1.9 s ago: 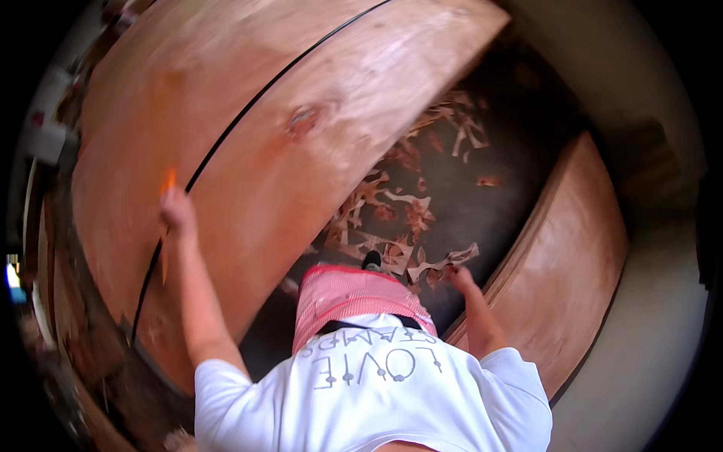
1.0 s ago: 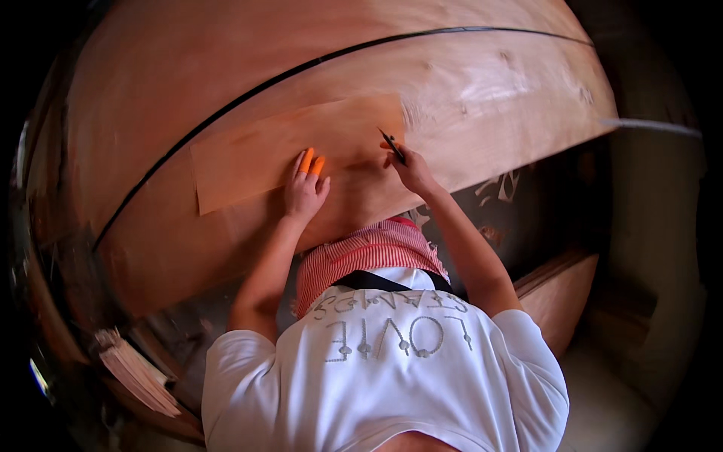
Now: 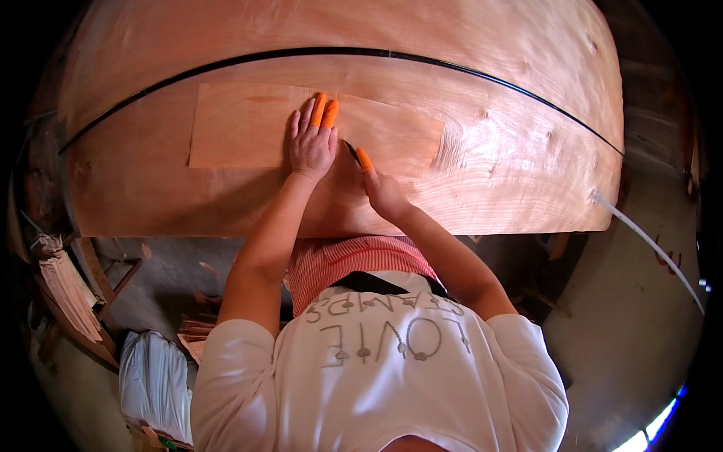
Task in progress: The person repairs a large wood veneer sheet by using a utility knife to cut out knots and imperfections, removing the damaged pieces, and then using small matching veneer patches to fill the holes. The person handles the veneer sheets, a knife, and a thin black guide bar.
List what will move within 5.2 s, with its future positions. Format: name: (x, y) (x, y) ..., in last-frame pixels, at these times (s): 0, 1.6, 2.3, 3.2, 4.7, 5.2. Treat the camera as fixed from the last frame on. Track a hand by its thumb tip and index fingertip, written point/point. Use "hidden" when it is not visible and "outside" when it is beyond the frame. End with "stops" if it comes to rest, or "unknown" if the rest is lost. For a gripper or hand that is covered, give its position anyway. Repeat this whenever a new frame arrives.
black utility knife: (355, 156) (423, 179) (451, 128) (424, 157) (459, 192) (467, 191)
rectangular veneer strip: (314, 129) (330, 133) (329, 127) (302, 125) (277, 115) (272, 114)
oval veneer patch: hidden hidden (402, 148) (382, 150) (472, 162) (467, 164)
knotted veneer cutout: hidden hidden hidden hidden (406, 159) (409, 231)
left hand: (338, 131)/(333, 104) (367, 147)/(380, 127) (367, 146)/(384, 122) (238, 141)/(242, 107) (376, 163)/(390, 135) (362, 172)/(369, 150)
right hand: (366, 177)/(362, 166) (429, 190)/(428, 198) (439, 136)/(440, 133) (416, 150)/(414, 149) (454, 183)/(456, 187) (459, 186)/(459, 186)

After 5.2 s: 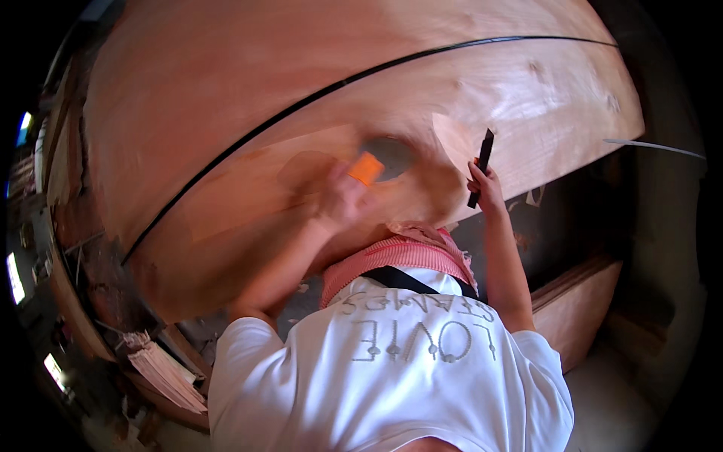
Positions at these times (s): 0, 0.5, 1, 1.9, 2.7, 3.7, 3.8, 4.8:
black utility knife: (481, 166) (431, 144) (411, 137) (409, 137) (485, 267) (386, 148) (369, 149) (441, 130)
rectangular veneer strip: (271, 181) (271, 224) (264, 230) hidden (277, 227) stops
oval veneer patch: (455, 142) (394, 161) (384, 158) stops
knotted veneer cutout: (416, 233) (441, 209) stops
left hand: (368, 194)/(365, 173) (289, 239)/(276, 217) (358, 193)/(340, 165) unknown
right hand: (471, 165)/(472, 165) (425, 159)/(425, 156) (410, 149)/(412, 145) (410, 149)/(413, 144) (480, 276)/(473, 270) (375, 170)/(378, 173) (362, 169)/(367, 174) (430, 145)/(426, 147)

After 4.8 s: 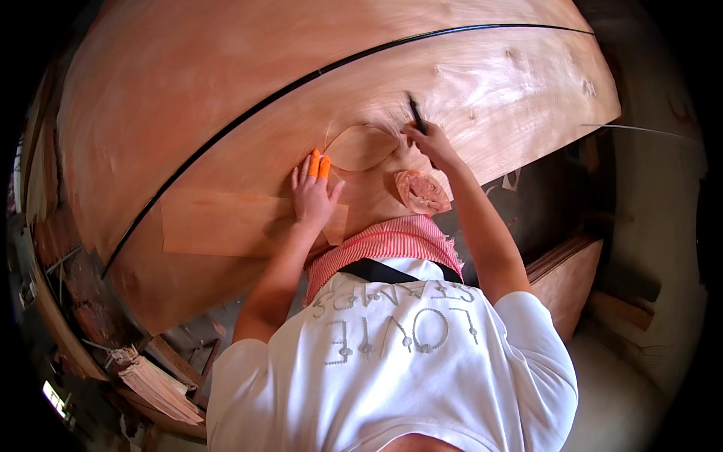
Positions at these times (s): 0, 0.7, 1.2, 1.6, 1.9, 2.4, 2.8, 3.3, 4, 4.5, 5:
black utility knife: (417, 116) (412, 139) (569, 152) (644, 137) (623, 125) (488, 136) (448, 165) (368, 114) (399, 160) (398, 157) (403, 173)
long white tape strip: (638, 129) (638, 129) (638, 129) (667, 97) (675, 109) (683, 136) stops
short white tape strip: hidden hidden hidden hidden (589, 170) (470, 144) (429, 170) (367, 164) (380, 164) (386, 172) (384, 171)
left hand: (343, 183)/(324, 155) (391, 187)/(388, 151) (409, 190)/(410, 166) (479, 118)/(483, 89) (644, 122)/(642, 97) unknown
right hand: (407, 132)/(403, 134) (402, 152)/(401, 154) (556, 142)/(552, 133) (643, 106)/(630, 89) (616, 101)/(605, 97) (484, 116)/(470, 116) (428, 166)/(424, 171) (353, 131)/(358, 132) (385, 171)/(388, 178) (400, 176)/(403, 176) (393, 187)/(394, 187)

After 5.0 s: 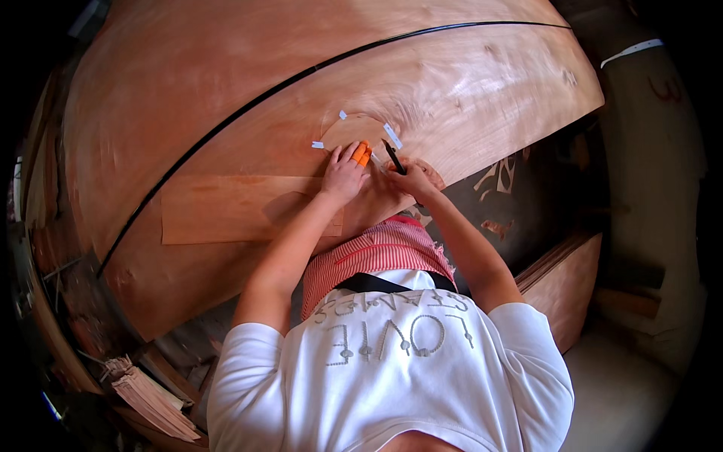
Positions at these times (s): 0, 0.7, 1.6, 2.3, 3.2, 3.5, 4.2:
black utility knife: (395, 159) (451, 282) (400, 263) (249, 321) (213, 266) (236, 288) (178, 276)
rectangular veneer strip: (249, 209) (252, 209) (244, 331) (179, 371) (170, 304) (194, 291) (166, 307)
left hand: (366, 177)/(363, 157) (250, 249)/(246, 201) (230, 370)/(224, 364) (184, 391)/(186, 391) (158, 332)/(152, 323) (129, 298)/(126, 292) (147, 312)/(139, 302)
right hand: (386, 173)/(387, 174) (449, 292)/(452, 297) (396, 269)/(395, 265) (257, 326)/(258, 319) (203, 257)/(203, 254) (228, 278)/(229, 270) (180, 276)/(173, 269)

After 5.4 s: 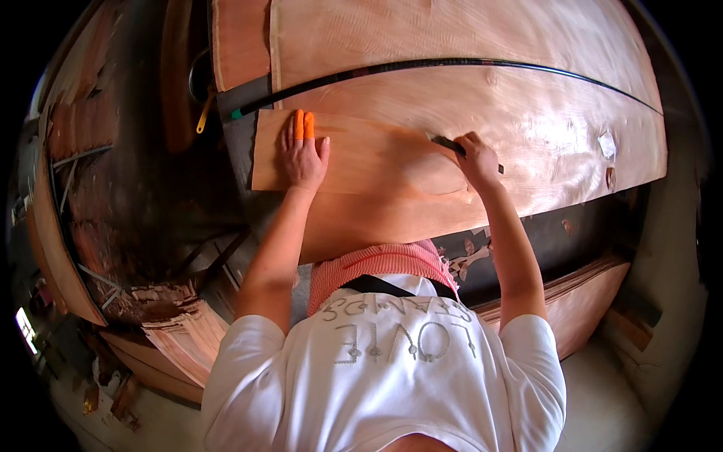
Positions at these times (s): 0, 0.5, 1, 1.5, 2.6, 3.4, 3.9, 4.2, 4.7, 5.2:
black utility knife: (455, 147) (457, 155) (400, 152) (333, 129) (339, 114) (408, 134) (439, 170) (441, 142) (422, 151) (415, 135)
rectangular veneer strip: (361, 156) (343, 153) (307, 162) (307, 164) (311, 151) (342, 156) (367, 161) (372, 162) (369, 164) (372, 176)
narrow leaf-shaped veneer patch: hidden hidden hidden hidden hidden hidden (380, 141) (380, 141) (380, 141) (358, 138)
left hand: (325, 138)/(310, 117) (322, 139)/(307, 118) (316, 131)/(305, 113) (312, 130)/(307, 111) (330, 132)/(306, 111) (350, 139)/(347, 119) (348, 140)/(345, 118) (348, 140)/(347, 118) (350, 140)/(349, 118) (325, 200)/(322, 168)
right hand: (457, 152)/(456, 145) (461, 162)/(461, 144) (401, 165)/(397, 144) (355, 153)/(335, 124) (361, 116)/(332, 117) (428, 151)/(420, 143) (437, 176)/(447, 163) (445, 152)/(449, 144) (413, 155)/(407, 159) (414, 141)/(404, 145)

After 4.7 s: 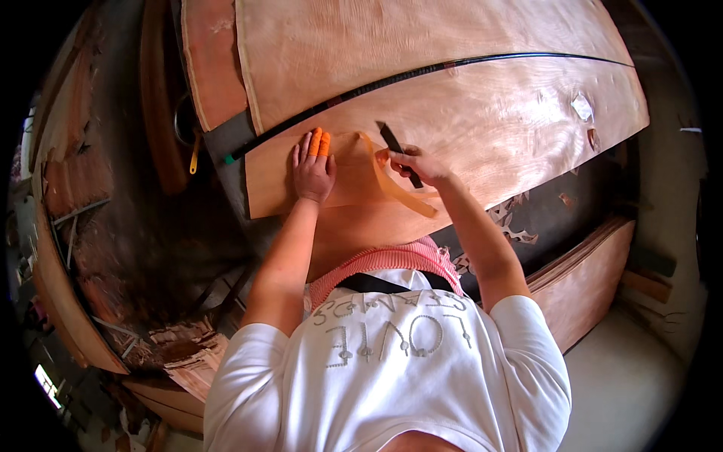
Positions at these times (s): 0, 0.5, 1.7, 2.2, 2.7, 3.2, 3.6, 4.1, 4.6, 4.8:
black utility knife: (398, 153) (391, 140) (393, 150) (394, 149) (393, 149) (393, 150) (390, 150) (459, 240) (461, 264) (464, 266)
rectangular veneer strip: (345, 172) (351, 183) outside outside outside outside outside outside hidden hidden
left hand: (331, 156)/(325, 136) (318, 216)/(310, 187) (330, 188)/(324, 159) (340, 190)/(327, 162) (356, 184)/(346, 152) (357, 183)/(346, 150) (360, 184)/(351, 151) (369, 188)/(366, 155) unknown
right hand: (390, 159)/(386, 164) (391, 145)/(382, 151) (382, 151)/(377, 158) (384, 149)/(379, 155) (384, 150)/(380, 155) (382, 150)/(376, 155) (381, 151)/(376, 156) (455, 249)/(451, 249) (457, 281)/(457, 276) (463, 280)/(465, 277)

